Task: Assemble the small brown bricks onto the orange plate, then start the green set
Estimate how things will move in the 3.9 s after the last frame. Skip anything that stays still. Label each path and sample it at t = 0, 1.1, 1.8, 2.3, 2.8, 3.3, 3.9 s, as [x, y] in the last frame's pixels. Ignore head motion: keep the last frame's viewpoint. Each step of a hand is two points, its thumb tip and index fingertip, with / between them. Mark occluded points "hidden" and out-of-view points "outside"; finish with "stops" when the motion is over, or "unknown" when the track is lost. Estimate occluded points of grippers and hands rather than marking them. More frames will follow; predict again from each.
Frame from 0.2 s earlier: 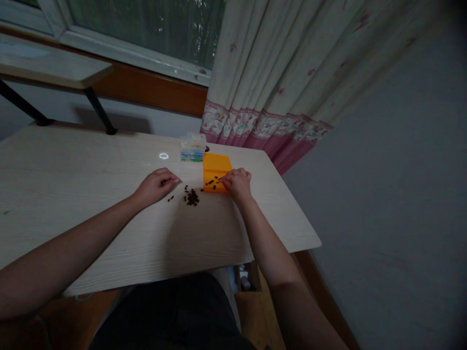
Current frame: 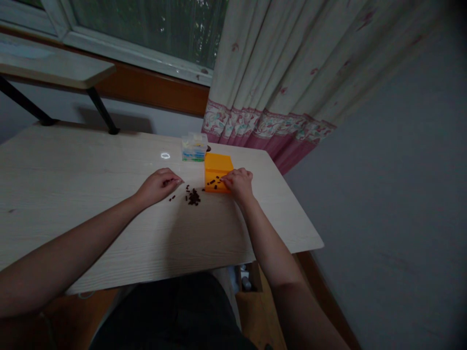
small brown brick: hidden hidden [186, 192] [185, 186] [184, 175] [187, 175] [192, 182]
left hand: [180, 182]/[183, 181] [185, 195]/[187, 192] [186, 192]/[184, 193] [183, 185]/[182, 186] [181, 174]/[181, 176] [186, 174]/[186, 178] [192, 182]/[190, 185]
right hand: [223, 178]/[223, 179] [223, 173]/[223, 175] [222, 173]/[222, 176] [221, 174]/[221, 176] [217, 174]/[216, 174] [202, 182]/[201, 175] [197, 186]/[194, 181]

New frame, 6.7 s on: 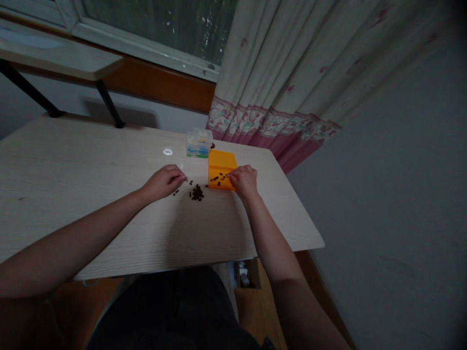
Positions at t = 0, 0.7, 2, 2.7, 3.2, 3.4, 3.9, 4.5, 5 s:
small brown brick: hidden hidden [188, 185] [190, 179] [195, 179] [195, 179] [196, 179] [202, 176] [219, 169]
left hand: [185, 179]/[189, 181] [185, 179]/[188, 181] [188, 185]/[185, 185] [189, 177]/[188, 179] [193, 177]/[193, 181] [193, 177]/[193, 181] [195, 177]/[194, 181] [191, 173]/[193, 177] [184, 173]/[186, 175]
right hand: [229, 174]/[229, 176] [230, 175]/[229, 175] [230, 174]/[229, 174] [210, 176]/[208, 172] [198, 183]/[196, 179] [199, 182]/[196, 180] [199, 182]/[196, 180] [206, 180]/[202, 179] [221, 171]/[218, 169]

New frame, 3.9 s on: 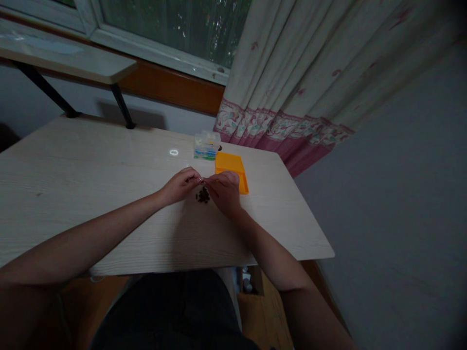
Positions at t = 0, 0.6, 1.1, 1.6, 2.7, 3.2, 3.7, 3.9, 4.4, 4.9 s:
small brown brick: [204, 182] [210, 179] [227, 172] [240, 167] [234, 180] stops
left hand: [202, 179]/[201, 183] [198, 175]/[200, 180] [191, 175]/[193, 177] [192, 178]/[194, 180] [192, 179]/[193, 181] [192, 180]/[193, 181] [192, 180]/[193, 182] [193, 180]/[194, 182] [194, 186]/[200, 181] [195, 189]/[198, 185]
right hand: [206, 185]/[203, 182] [213, 183]/[209, 181] [228, 174]/[225, 172] [241, 168]/[238, 165] [235, 179]/[234, 178] [235, 182]/[234, 182] [237, 178]/[236, 177] [240, 174]/[238, 174] stops

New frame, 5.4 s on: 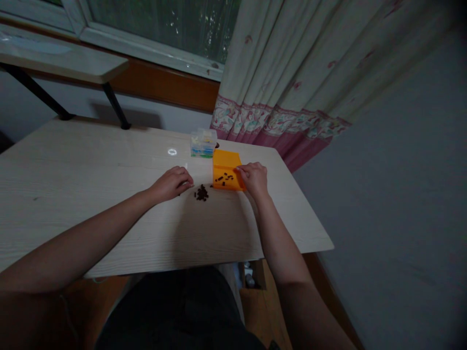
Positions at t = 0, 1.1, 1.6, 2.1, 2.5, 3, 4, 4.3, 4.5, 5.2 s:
small brown brick: [193, 186] [199, 178] [201, 179] [207, 175] [219, 169] [237, 160] [237, 169] [234, 172] [235, 174] [235, 176]
left hand: [192, 185]/[192, 186] [199, 176]/[197, 182] [200, 176]/[197, 182] [196, 172]/[197, 179] [193, 172]/[195, 177] [189, 171]/[190, 175] [193, 181]/[193, 182] stops
right hand: [240, 168]/[237, 169] [201, 183]/[201, 180] [202, 184]/[199, 181] [209, 179]/[206, 177] [222, 170]/[217, 169] [240, 161]/[236, 161] [240, 167]/[238, 168] [238, 171]/[237, 171] stops

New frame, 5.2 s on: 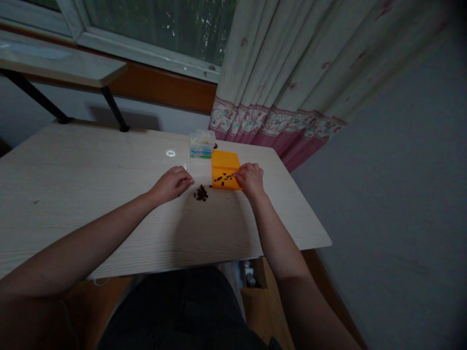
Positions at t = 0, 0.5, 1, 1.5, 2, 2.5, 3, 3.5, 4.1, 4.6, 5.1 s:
small brown brick: hidden hidden [198, 187] [195, 189] [198, 179] [202, 181] [202, 182] [204, 180] [217, 169] [229, 162] [239, 158]
left hand: [193, 182]/[193, 183] [194, 188]/[204, 182] [195, 189]/[200, 187] [194, 189]/[194, 188] [195, 179]/[195, 180] [199, 182]/[198, 184] stops
right hand: [235, 173]/[235, 174] [235, 174]/[234, 175] [238, 172]/[235, 171] [237, 168]/[234, 166] [212, 179]/[210, 174] [204, 186]/[201, 179] [205, 185]/[204, 182] [207, 184]/[206, 182] [222, 173]/[219, 170] [233, 166]/[230, 164] [242, 162]/[240, 161]

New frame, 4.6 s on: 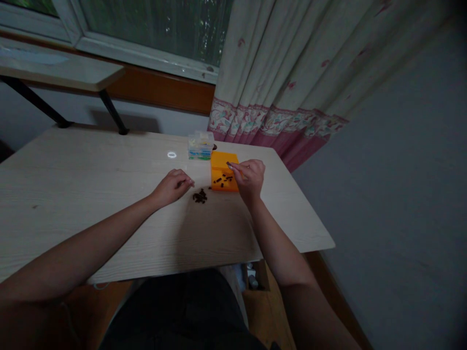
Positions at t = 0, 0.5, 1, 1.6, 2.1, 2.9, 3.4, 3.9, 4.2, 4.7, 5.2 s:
small brown brick: [228, 163] [238, 159] [237, 163] [230, 173] [229, 174] [229, 173] [229, 174] [228, 174] [228, 174] [228, 174] hidden
small brown brick: hidden hidden hidden hidden hidden [195, 196] [194, 196] [193, 197] [192, 196] [193, 192] [195, 187]
left hand: [192, 182]/[194, 186] [192, 182]/[194, 186] [193, 183]/[194, 187] [192, 183]/[194, 186] [192, 183]/[194, 186] [193, 193]/[197, 194] [192, 198]/[195, 195] [192, 198]/[193, 195] [192, 198]/[191, 196] [193, 192]/[191, 192] [193, 185]/[191, 188]
right hand: [232, 167]/[229, 165] [241, 163]/[239, 161] [241, 165]/[240, 164] [233, 172]/[232, 173] [233, 173]/[233, 173] [232, 174]/[232, 174] [231, 174]/[231, 175] [231, 174]/[231, 174] [232, 173]/[232, 173] [230, 171]/[228, 171] [204, 187]/[203, 183]

